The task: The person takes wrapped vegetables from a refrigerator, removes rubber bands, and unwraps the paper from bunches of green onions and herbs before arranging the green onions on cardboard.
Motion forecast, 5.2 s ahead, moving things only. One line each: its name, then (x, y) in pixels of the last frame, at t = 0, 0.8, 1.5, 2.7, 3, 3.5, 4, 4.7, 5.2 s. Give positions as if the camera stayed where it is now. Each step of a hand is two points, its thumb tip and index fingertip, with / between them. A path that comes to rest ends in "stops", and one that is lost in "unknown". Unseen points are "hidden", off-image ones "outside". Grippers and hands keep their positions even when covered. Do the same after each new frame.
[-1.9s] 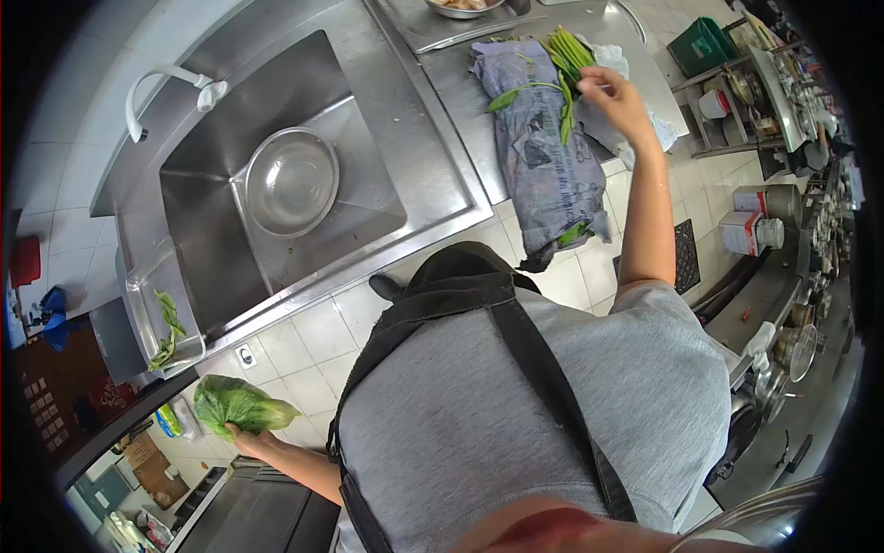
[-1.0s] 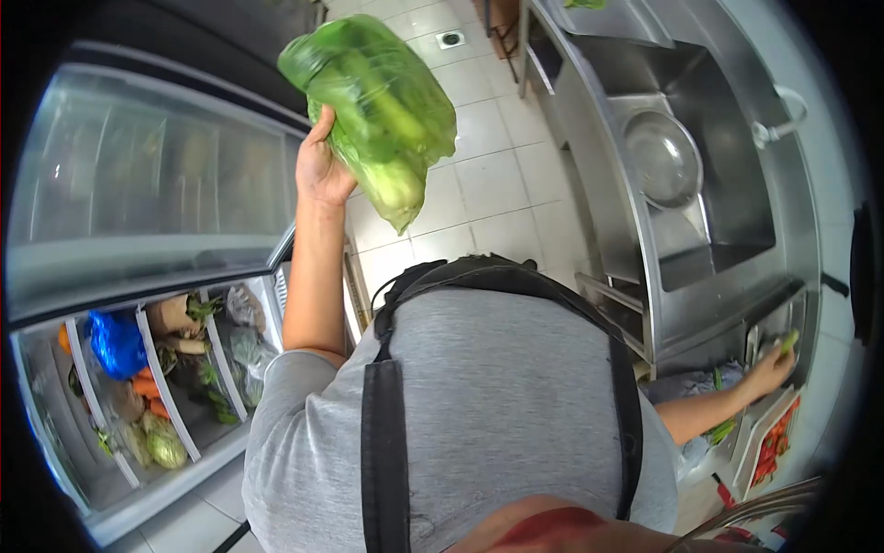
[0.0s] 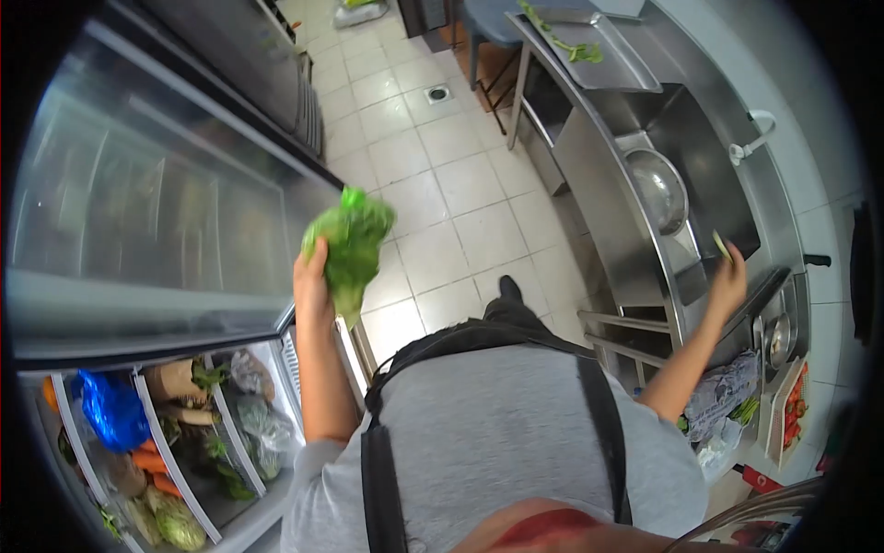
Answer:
green plastic bag of leafy vegetables: (349, 249) (348, 320) (195, 381) (121, 431) hidden hidden hidden hidden hidden
newspaper-wrapped green onions: (99, 506) (99, 506) (99, 506) (99, 506) (99, 506) (99, 506) (99, 506) (93, 501) (84, 487)
left hand: (319, 236)/(329, 227) (313, 340)/(311, 327) (234, 452)/(171, 421) (114, 479)/(117, 455) unknown
right hand: (727, 258)/(730, 245) (406, 281)/(328, 236) (175, 374)/(171, 364) (99, 406)/(112, 419) (110, 414)/(104, 407) (139, 382)/(135, 386) (140, 388)/(136, 392) (142, 372)/(141, 371) (149, 369)/(146, 366)

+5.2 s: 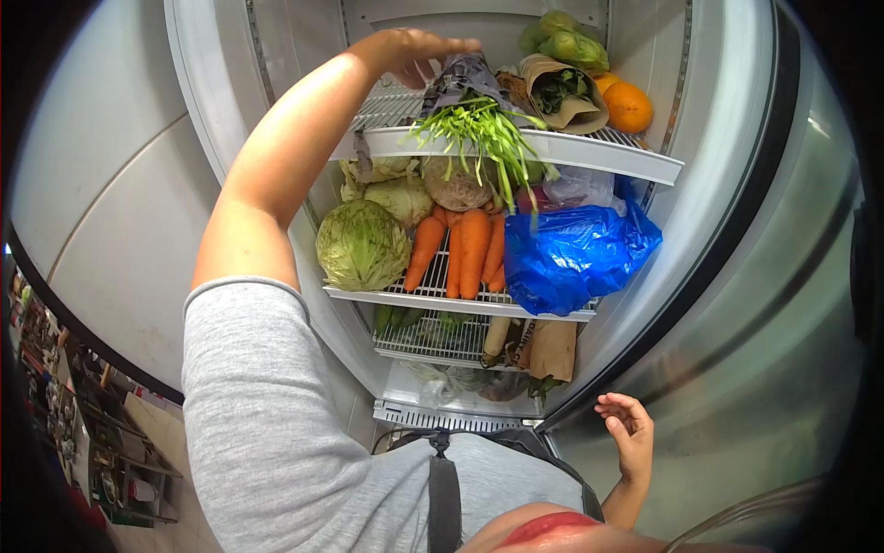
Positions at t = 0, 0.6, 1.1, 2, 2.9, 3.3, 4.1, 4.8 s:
newspaper-wrapped green onions: (463, 86) (461, 72) (362, 95) (606, 438) outside hidden hidden outside
small paper-wrapped herb bunch: (510, 86) (510, 86) (510, 86) (510, 86) (510, 86) (510, 86) (513, 79) (438, 38)
glass refrigerator door: (767, 373) (767, 373) (767, 373) (767, 373) (767, 373) (760, 503) (771, 436) (771, 436)
yellow rubber band: hidden hidden (458, 27) (598, 454) hidden hidden hidden hidden
left hand: (478, 45)/(442, 65) (419, 73)/(464, 52) (391, 41)/(442, 49) (564, 460)/(608, 439) outside outside (517, 62)/(515, 50) (399, 30)/(425, 21)
right hand: (607, 417)/(610, 396) (649, 478)/(659, 457) (664, 484)/(674, 464) (574, 461)/(617, 408) unknown

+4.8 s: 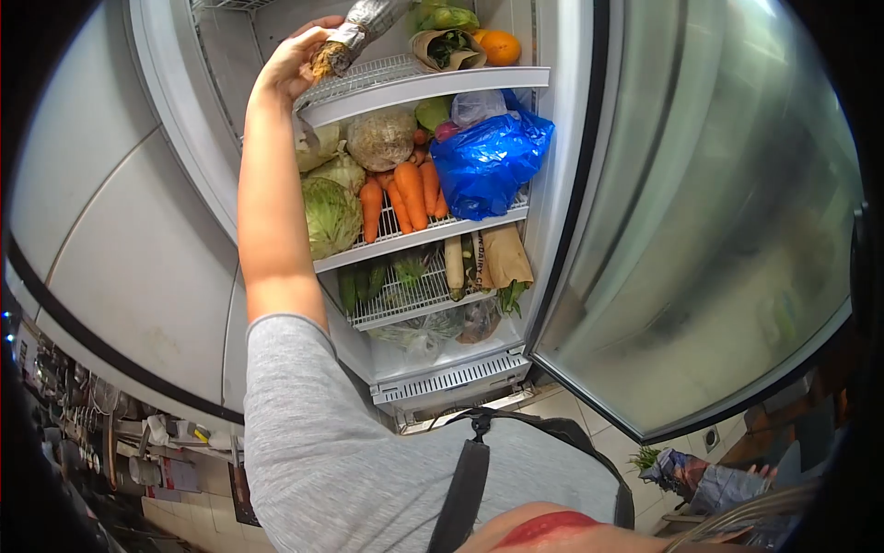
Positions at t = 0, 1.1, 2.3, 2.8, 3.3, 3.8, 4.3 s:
newspaper-wrapped green onions: (721, 488) (759, 409) (717, 515) (711, 521) (757, 490) (782, 486) (795, 469)
small paper-wrapped herb bunch: (355, 30) (654, 523) (640, 455) (643, 422) (750, 425) (804, 462) hidden
yellow rubber band: hidden hidden (731, 506) (726, 525) (762, 493) (786, 493) (799, 471)
left hand: (327, 30)/(340, 22) outside/(639, 537) (624, 483)/(631, 456) (627, 445)/(634, 420) (737, 419)/(754, 413) (800, 462)/(808, 463) (805, 460)/(808, 461)
right hand: (752, 507)/(759, 485) (765, 408)/(768, 382) (732, 514)/(736, 500) (717, 531)/(732, 518) (760, 492)/(765, 493) (786, 491)/(785, 494) (800, 462)/(796, 474)

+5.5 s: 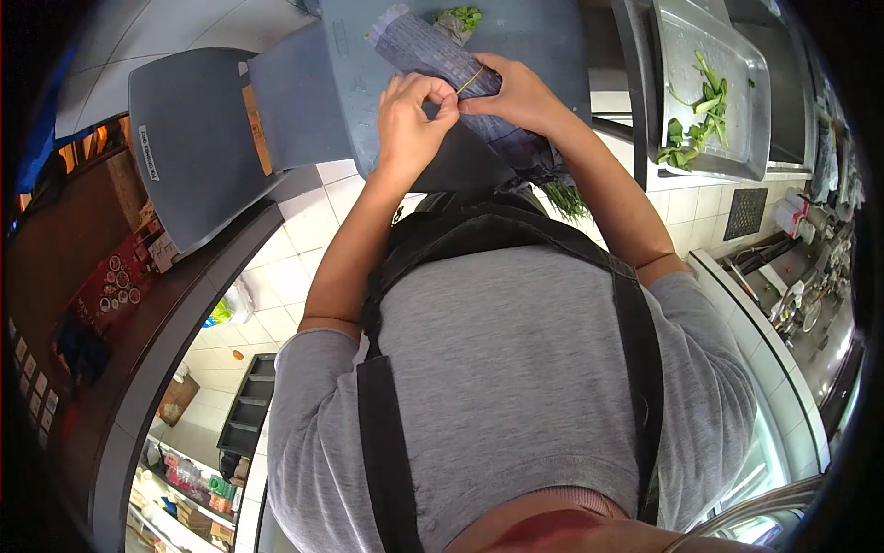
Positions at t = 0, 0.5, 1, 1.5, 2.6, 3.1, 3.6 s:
newspaper-wrapped green onions: (472, 94) (493, 119) (512, 156) (451, 106) (254, 401) (224, 428) (195, 431)
yellow rubber band: (468, 83) (430, 103) hidden hidden hidden hidden hidden
left hand: (449, 99)/(445, 97) (400, 79)/(396, 69) (350, 118)/(353, 111) (441, 130)/(451, 113) (250, 406)/(244, 384) (225, 441)/(219, 421) (192, 435)/(194, 429)
right hand: (462, 111)/(472, 62) (503, 131)/(489, 104) (542, 182)/(504, 136) (459, 148)/(455, 72) (256, 391)/(232, 392) (212, 418)/(208, 420) (174, 390)/(174, 391)

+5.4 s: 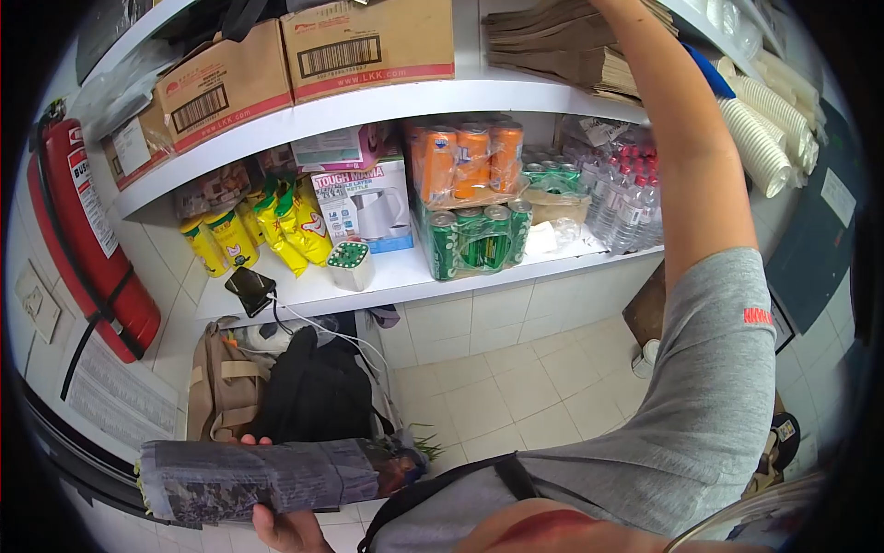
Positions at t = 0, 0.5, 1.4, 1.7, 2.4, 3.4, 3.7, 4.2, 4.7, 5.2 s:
newspaper-wrapped green onions: (283, 478) outside outside outside outside outside outside hidden hidden hidden
flat brown paper bag: hidden hidden hidden (101, 465) (89, 481) hidden hidden hidden hidden hidden

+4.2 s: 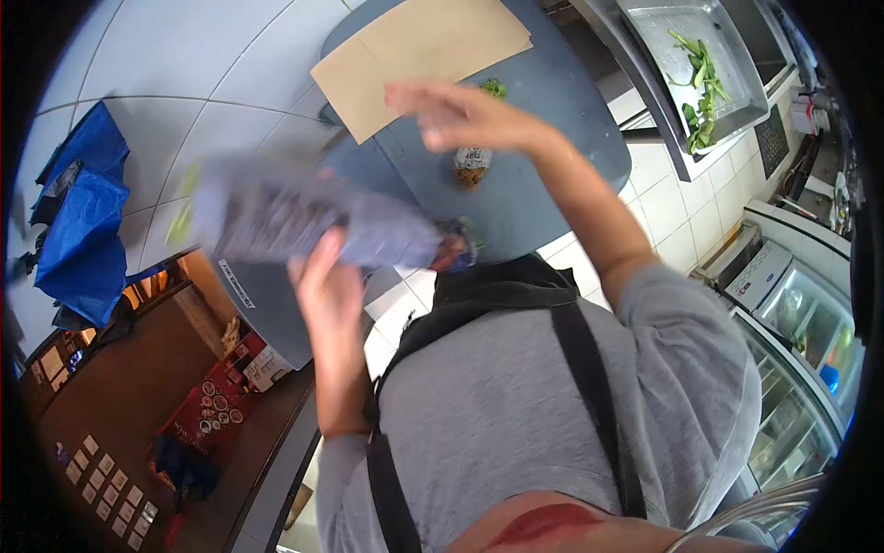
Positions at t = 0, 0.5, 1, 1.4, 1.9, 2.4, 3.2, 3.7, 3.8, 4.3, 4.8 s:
newspaper-wrapped green onions: (325, 221) (569, 173) (567, 152) (559, 164) (553, 162) (553, 162) (553, 162) (553, 162) (553, 162) (529, 163) (559, 179)
small paper-wrapped herb bunch: (475, 149) (475, 149) (485, 124) (442, 119) (457, 117) (440, 115) (362, 15) (385, 8) (371, 17) (371, 17) hidden
yellow rubber band: hidden hidden hidden hidden (493, 146) (420, 160) (382, 89) (359, 49) (330, 90) (341, 234) (403, 283)
flat brown paper bag: (418, 55) (418, 55) (418, 55) (418, 55) (418, 55) (418, 55) (418, 55) (427, 58) (428, 53) (418, 126) (428, 148)
left hand: (329, 233)/(306, 184) (494, 144)/(493, 122) (498, 155)/(462, 118) (448, 144)/(415, 125) (508, 139)/(464, 105) (469, 120)/(416, 91) outside (391, 8)/outside (367, 31)/(341, 9) (339, 162)/(332, 151) (381, 212)/(366, 202)
right hand: (422, 141)/(391, 84) (569, 180)/(567, 138) (552, 166)/(566, 111) (564, 183)/(548, 123) (509, 191)/(497, 143) (519, 172)/(509, 126) (400, 126)/(386, 98) (426, 105)/(421, 98) (429, 96)/(426, 87) (523, 189)/(512, 114) (567, 205)/(554, 147)

